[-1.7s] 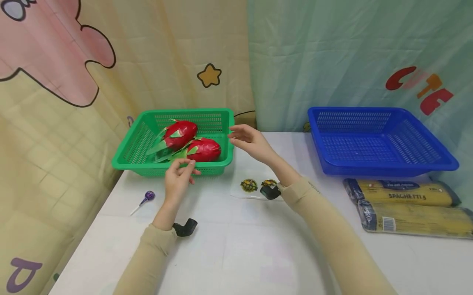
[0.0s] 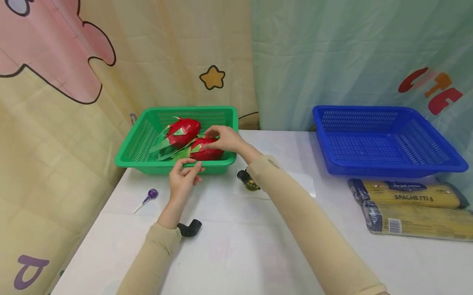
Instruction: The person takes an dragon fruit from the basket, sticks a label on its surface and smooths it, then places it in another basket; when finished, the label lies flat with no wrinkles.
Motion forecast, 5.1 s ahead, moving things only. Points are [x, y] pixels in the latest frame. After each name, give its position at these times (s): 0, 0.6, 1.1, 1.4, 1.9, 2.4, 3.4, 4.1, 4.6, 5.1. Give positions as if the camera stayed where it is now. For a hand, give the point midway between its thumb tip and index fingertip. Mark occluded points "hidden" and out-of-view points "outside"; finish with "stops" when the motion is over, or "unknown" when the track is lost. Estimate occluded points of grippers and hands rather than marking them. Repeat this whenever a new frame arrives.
red dragon fruit: [203, 149] [203, 148] [202, 148] [204, 147] [211, 132] [245, 154] [273, 215] [271, 214] stops
left hand: [195, 162] [196, 162] [196, 162] [196, 162] [196, 162] [205, 164] [259, 219] [255, 215] [249, 203] [240, 191]
right hand: [201, 141] [199, 143] [201, 146] [202, 144] [214, 127] [251, 148] [277, 211] [279, 207] [285, 192] [282, 183]

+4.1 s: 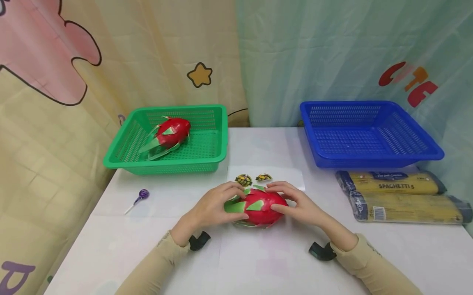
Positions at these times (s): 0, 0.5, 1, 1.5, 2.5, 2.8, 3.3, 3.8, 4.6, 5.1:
round black and gold label: [264, 177] [264, 177] [264, 177] [264, 178] [265, 191] [264, 203] [265, 213] [265, 211] [264, 208] [262, 208]
left hand: [245, 210] [239, 199] [231, 188] [231, 190] [248, 197] [252, 207] [253, 212] [256, 214] [257, 199] [259, 201]
right hand: [268, 201] [275, 187] [271, 178] [271, 183] [276, 189] [270, 199] [270, 209] [270, 209] [255, 198] [253, 197]

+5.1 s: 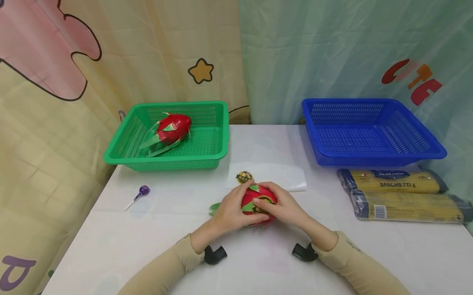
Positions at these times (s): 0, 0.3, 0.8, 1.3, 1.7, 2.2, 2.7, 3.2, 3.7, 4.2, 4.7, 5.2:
left hand: [260, 198] [260, 198] [254, 193] [258, 189] [258, 189] [257, 188] [259, 190] [258, 191] [263, 199] [261, 202] [256, 197] [256, 196]
right hand: [253, 195] [255, 190] [256, 192] [257, 189] [259, 191] [257, 198] [258, 200] [263, 197] [260, 194] [257, 195] [262, 196] [261, 199]

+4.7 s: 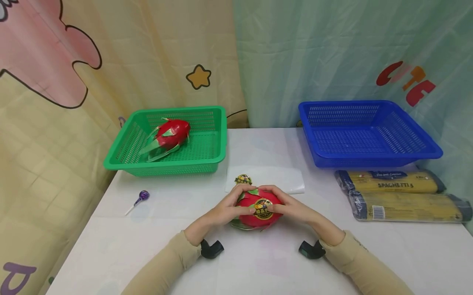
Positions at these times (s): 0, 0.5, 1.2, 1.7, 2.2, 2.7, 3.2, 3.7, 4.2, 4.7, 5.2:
red dragon fruit: [256, 208] [257, 208] [258, 206] [268, 213] [309, 192] [352, 121] [339, 135] [337, 139] stops
round black and gold label: [263, 209] [262, 209] [263, 209] [278, 214] [330, 186] [365, 119] [345, 131] [341, 137] stops
left hand: [255, 200] [255, 198] [257, 203] [265, 209] [260, 171] [311, 159] [319, 152] [312, 154] [227, 122] [154, 100] [150, 116]
right hand: [260, 199] [259, 201] [258, 206] [270, 209] [322, 181] [367, 114] [347, 127] [342, 134] [278, 133] [229, 154] [222, 156]

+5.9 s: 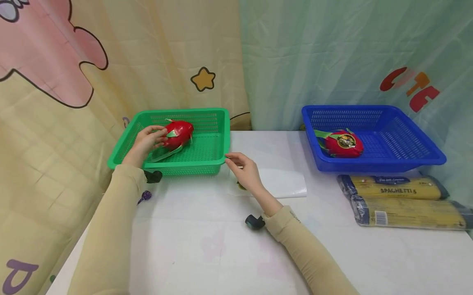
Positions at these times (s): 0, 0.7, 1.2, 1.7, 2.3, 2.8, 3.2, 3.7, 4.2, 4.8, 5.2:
red dragon fruit: [175, 135] [175, 135] [175, 135] [175, 136] [174, 136] [191, 118] [226, 127] [265, 181] [265, 209] [263, 215] [263, 217]
left hand: [162, 128] [165, 135] [168, 137] [167, 136] [165, 130] [178, 111] [207, 119] [252, 185] [260, 210] [261, 217] [252, 210]
right hand: [224, 158] [224, 157] [224, 158] [224, 159] [224, 159] [225, 159] [252, 146] [276, 176] [278, 205] [275, 211] [277, 213]

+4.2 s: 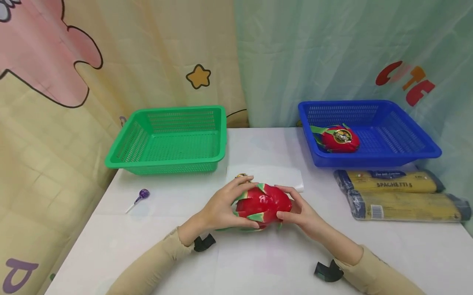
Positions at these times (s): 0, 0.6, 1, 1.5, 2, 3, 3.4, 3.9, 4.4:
red dragon fruit: [262, 205] [260, 211] [261, 213] stops
round black and gold label: [242, 176] [242, 176] [242, 176] [242, 176] [242, 176] [241, 178] [241, 177] [259, 176] [272, 185]
left hand: [257, 206] [258, 213] [249, 206] [230, 186] [229, 185] [230, 186] [231, 187] [233, 184] [262, 220]
right hand: [275, 201] [272, 207] [274, 209] [271, 184] [251, 172] [243, 175] [246, 174] [265, 175] [279, 183]

